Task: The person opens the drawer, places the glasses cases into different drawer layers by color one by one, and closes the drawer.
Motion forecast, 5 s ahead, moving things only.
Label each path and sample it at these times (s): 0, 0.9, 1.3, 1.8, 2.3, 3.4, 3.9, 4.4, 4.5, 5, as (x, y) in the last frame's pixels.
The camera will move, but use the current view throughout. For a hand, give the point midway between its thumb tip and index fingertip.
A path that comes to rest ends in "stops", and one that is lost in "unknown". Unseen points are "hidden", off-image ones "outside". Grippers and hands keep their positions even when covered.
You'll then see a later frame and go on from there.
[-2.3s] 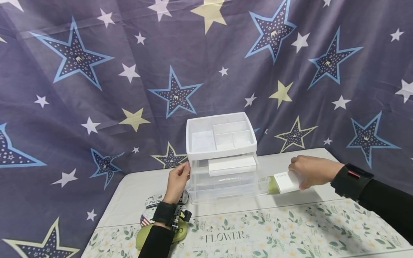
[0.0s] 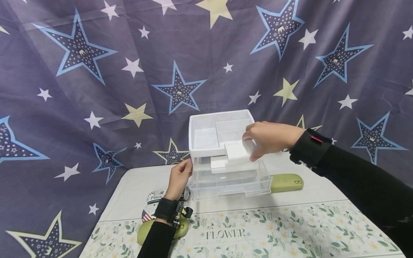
white rectangular glasses case: (241, 151) (228, 162) (227, 168) (228, 173) (228, 176) (235, 178) (235, 176) (234, 176) (238, 174) (238, 174)
right hand: (242, 154) (227, 163) (226, 169) (227, 175) (227, 177) (240, 180) (240, 178) (240, 177) (239, 177) (230, 179)

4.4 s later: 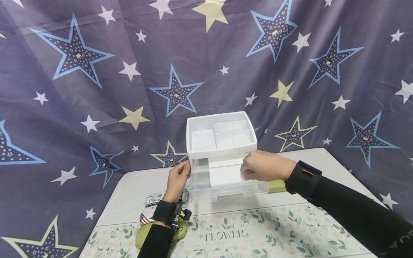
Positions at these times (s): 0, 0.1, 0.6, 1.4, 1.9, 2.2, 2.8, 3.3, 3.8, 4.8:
clear plastic drawer: (228, 179) (228, 179) (228, 179) (228, 179) (228, 178) (228, 178) (228, 178) (228, 176) (226, 173) (226, 168)
right hand: (237, 178) (237, 178) (228, 179) (217, 190) (220, 188) (220, 188) (221, 186) (220, 182) (218, 179) (218, 171)

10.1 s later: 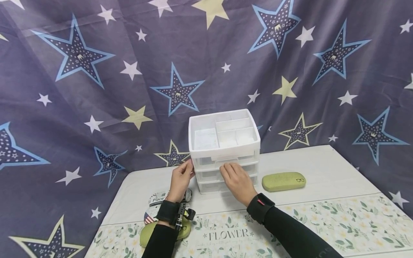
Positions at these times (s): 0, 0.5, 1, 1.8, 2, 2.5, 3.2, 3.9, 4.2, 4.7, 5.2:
clear plastic drawer: (225, 173) (225, 174) (226, 174) (226, 175) (226, 175) (226, 176) (227, 178) (227, 182) (228, 183) (229, 185) (229, 188)
right hand: (218, 168) (218, 168) (218, 170) (218, 171) (217, 171) (218, 171) (219, 174) (220, 178) (220, 180) (220, 184) (221, 187)

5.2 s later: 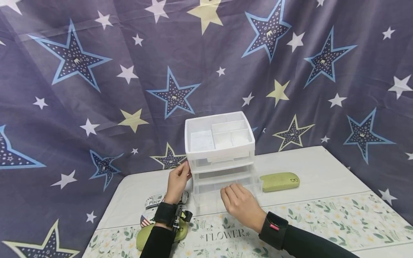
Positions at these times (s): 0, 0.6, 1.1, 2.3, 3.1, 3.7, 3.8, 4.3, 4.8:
right hand: (217, 188) (218, 193) (218, 196) (218, 203) (245, 179) (262, 169) (262, 169) (261, 174) (262, 180)

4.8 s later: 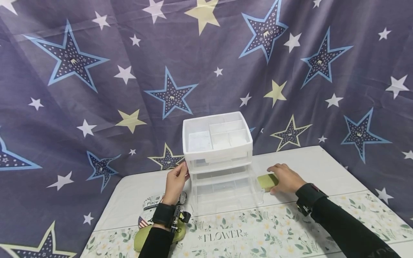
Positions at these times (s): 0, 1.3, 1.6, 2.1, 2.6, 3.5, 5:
green oval glasses case: (274, 181) (277, 179) (281, 173) (281, 167) (270, 165) (241, 169) (223, 181)
right hand: (260, 180) (271, 179) (274, 175) (273, 169) (262, 166) (235, 171) (218, 183)

